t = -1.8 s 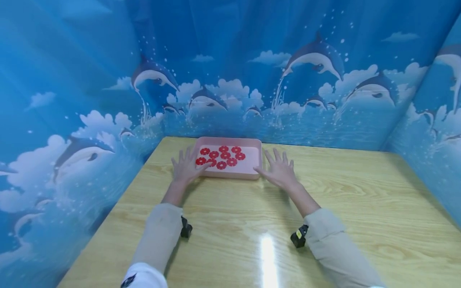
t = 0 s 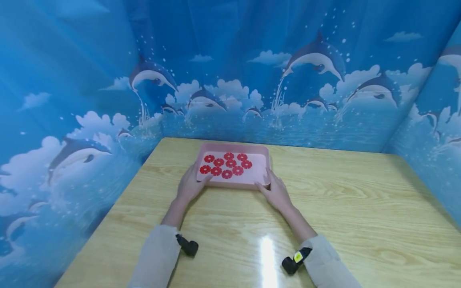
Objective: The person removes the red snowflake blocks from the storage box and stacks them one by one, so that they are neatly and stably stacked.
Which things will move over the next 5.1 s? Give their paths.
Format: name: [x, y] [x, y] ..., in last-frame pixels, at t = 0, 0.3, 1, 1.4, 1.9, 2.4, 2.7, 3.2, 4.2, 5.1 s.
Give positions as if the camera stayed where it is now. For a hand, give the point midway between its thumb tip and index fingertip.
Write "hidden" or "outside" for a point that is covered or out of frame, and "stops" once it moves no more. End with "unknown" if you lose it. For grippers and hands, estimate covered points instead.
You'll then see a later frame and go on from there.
pink storage tray: [233, 166] [236, 169] [243, 177] [248, 182] [254, 187] [259, 191] [261, 194] [265, 198] stops
left hand: [204, 167] [206, 170] [211, 179] [216, 183] [220, 187] [224, 193] [225, 196] [229, 200] [221, 182] [221, 182]
right hand: [261, 174] [265, 179] [274, 187] [280, 194] [286, 201] [293, 206] [295, 209] unknown

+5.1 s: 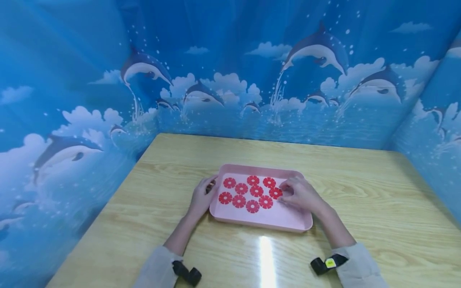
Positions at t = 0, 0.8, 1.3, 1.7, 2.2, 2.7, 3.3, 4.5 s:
red snowflake block: [276, 193] [276, 193] [282, 190] [296, 187] [319, 187] [330, 191] [329, 197] [328, 199]
right hand: [279, 195] [279, 195] [286, 192] [301, 190] [324, 189] [335, 193] stops

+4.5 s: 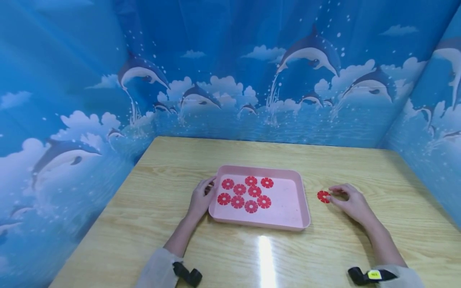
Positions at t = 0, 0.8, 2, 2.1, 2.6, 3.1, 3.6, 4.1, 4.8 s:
red snowflake block: [267, 182] [267, 182] [267, 182] [267, 182] [267, 183] [267, 184] [275, 182] [290, 181] [314, 183]
right hand: [328, 193] [287, 182] [269, 182] [269, 182] [269, 183] [269, 184] [278, 183] [294, 184] [319, 186]

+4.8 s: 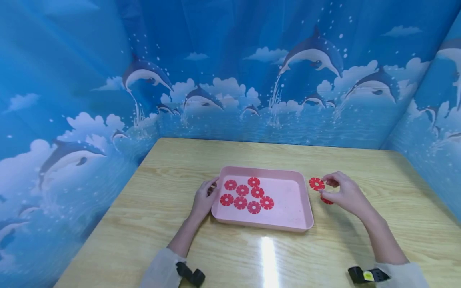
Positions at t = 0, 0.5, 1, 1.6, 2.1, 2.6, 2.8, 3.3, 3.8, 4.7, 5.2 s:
red snowflake block: [317, 184] [329, 189] [329, 194] [329, 195] stops
right hand: [322, 186] [334, 192] [334, 195] [334, 196] [333, 197] [332, 197] [332, 197] [332, 197] [332, 197] [299, 193] [261, 200]

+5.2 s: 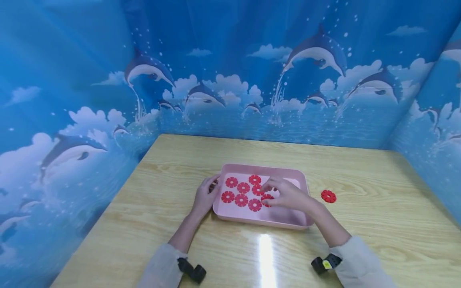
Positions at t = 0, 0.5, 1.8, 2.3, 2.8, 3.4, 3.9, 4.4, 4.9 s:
red snowflake block: [267, 200] [267, 200] [268, 200] [271, 196] [286, 190] [312, 186] [326, 188] [331, 192] [329, 194]
right hand: [263, 198] [268, 200] [271, 201] [275, 198] [291, 192] [316, 188] [330, 190] [335, 193] [334, 195]

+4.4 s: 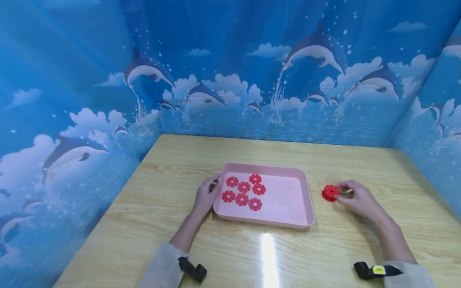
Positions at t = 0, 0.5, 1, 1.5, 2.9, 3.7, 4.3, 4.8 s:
right hand: [336, 192] [335, 193] [334, 194] [333, 195] [334, 194] [304, 188] [268, 189] [262, 190]

